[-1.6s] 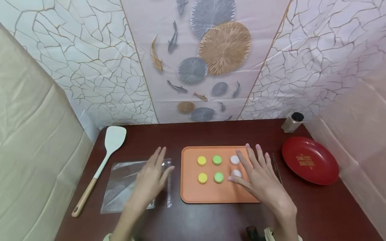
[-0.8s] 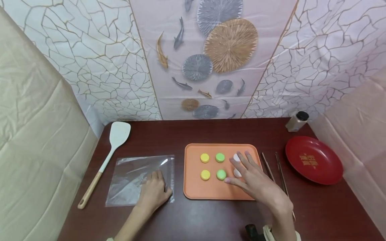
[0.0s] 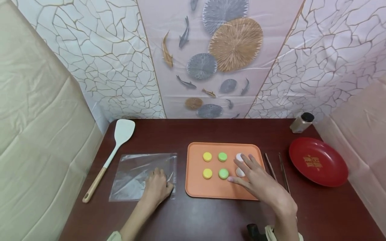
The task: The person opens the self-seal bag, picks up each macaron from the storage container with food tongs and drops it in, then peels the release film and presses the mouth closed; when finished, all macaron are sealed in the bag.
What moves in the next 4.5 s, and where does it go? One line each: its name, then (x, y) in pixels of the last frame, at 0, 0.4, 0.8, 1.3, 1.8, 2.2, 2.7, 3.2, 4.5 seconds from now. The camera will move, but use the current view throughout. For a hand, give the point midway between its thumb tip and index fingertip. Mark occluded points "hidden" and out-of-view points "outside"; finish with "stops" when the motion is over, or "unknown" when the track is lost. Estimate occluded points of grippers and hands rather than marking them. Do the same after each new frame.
metal food tongs: (280, 179) (280, 179) (280, 179) (280, 179) (277, 185) (275, 188) (278, 183) (271, 176) (250, 178)
pale pink macaron: (239, 157) (239, 157) (239, 157) (239, 157) (239, 157) (239, 157) (239, 157) (239, 157) (229, 156)
left hand: (169, 180) (167, 177) (163, 179) (170, 179) (171, 183) (169, 179) (163, 173) (159, 172) (158, 174)
right hand: (241, 178) (235, 167) (270, 183) (289, 201) unknown

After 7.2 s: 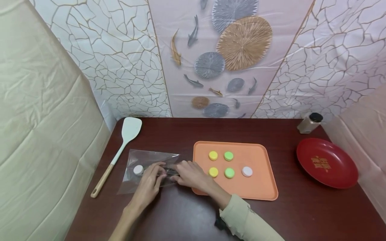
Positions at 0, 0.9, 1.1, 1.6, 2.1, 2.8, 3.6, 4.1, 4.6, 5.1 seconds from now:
metal food tongs: (168, 171) (170, 177) (172, 177) (180, 169) (203, 171) (279, 181) (276, 186) (263, 183) (227, 180) (202, 177)
pale pink macaron: (247, 171) (247, 171) (247, 171) (247, 171) (247, 171) (247, 171) (247, 171) (234, 170) (199, 174) (177, 173)
left hand: (170, 174) (164, 172) (164, 172) (161, 166) (162, 165) (162, 167) stops
right hand: (173, 171) (186, 174) (189, 175) (200, 168) (220, 176) (293, 194) (291, 194) (278, 192) (241, 185) (219, 181)

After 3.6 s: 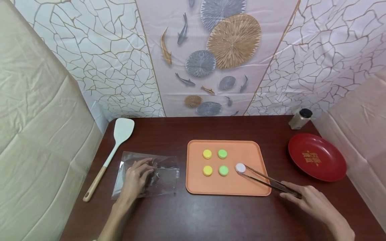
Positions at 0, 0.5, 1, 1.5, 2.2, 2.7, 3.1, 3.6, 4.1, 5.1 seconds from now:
metal food tongs: (268, 181) (256, 180) (221, 178) (196, 176) (175, 172) (165, 171) (162, 169) (161, 169) (174, 175) (251, 182)
pale pink macaron: (240, 168) (227, 168) (192, 173) (171, 173) (153, 170) (143, 165) (136, 162) stops
right hand: (283, 189) (270, 187) (234, 182) (212, 179) (191, 174) (179, 172) (173, 170) (170, 169) (191, 179) (263, 189)

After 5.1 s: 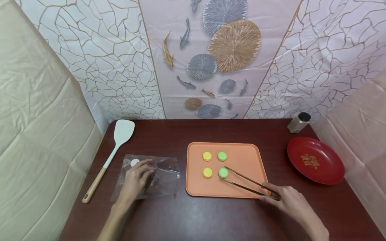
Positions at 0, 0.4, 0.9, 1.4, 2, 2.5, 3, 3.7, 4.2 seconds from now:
metal food tongs: (251, 184) (249, 186) (240, 182) (211, 177) (191, 176) (171, 178) (168, 175) (203, 174) (241, 165)
green macaron: (223, 173) (223, 174) (212, 170) (184, 172) (167, 174) (148, 178) (144, 175) stops
right hand: (262, 191) (261, 193) (253, 188) (226, 181) (207, 179) (186, 180) (182, 178) (217, 178) (253, 173)

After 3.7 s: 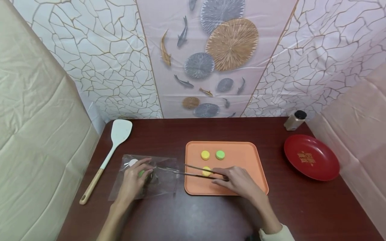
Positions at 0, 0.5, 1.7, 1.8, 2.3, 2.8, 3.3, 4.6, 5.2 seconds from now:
metal food tongs: (202, 173) (239, 164) (234, 168) (230, 169) (197, 181) (178, 174) (169, 173) (203, 172) (229, 179)
green macaron: (220, 155) (220, 155) (210, 157) (206, 159) (173, 176) (157, 167) (150, 165) (147, 165) (147, 165)
right hand: (215, 176) (251, 171) (245, 175) (241, 176) (212, 184) (193, 178) (184, 176) (215, 179) (241, 184)

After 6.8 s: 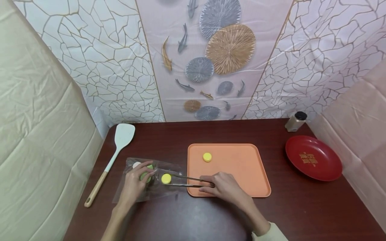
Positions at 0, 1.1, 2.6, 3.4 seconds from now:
metal food tongs: (189, 182) (203, 175) (226, 168) (207, 176)
yellow macaron: (166, 179) (157, 180) stops
yellow macaron: (207, 157) (207, 157) (204, 159) (182, 171)
right hand: (202, 183) (217, 179) (237, 175) (220, 179)

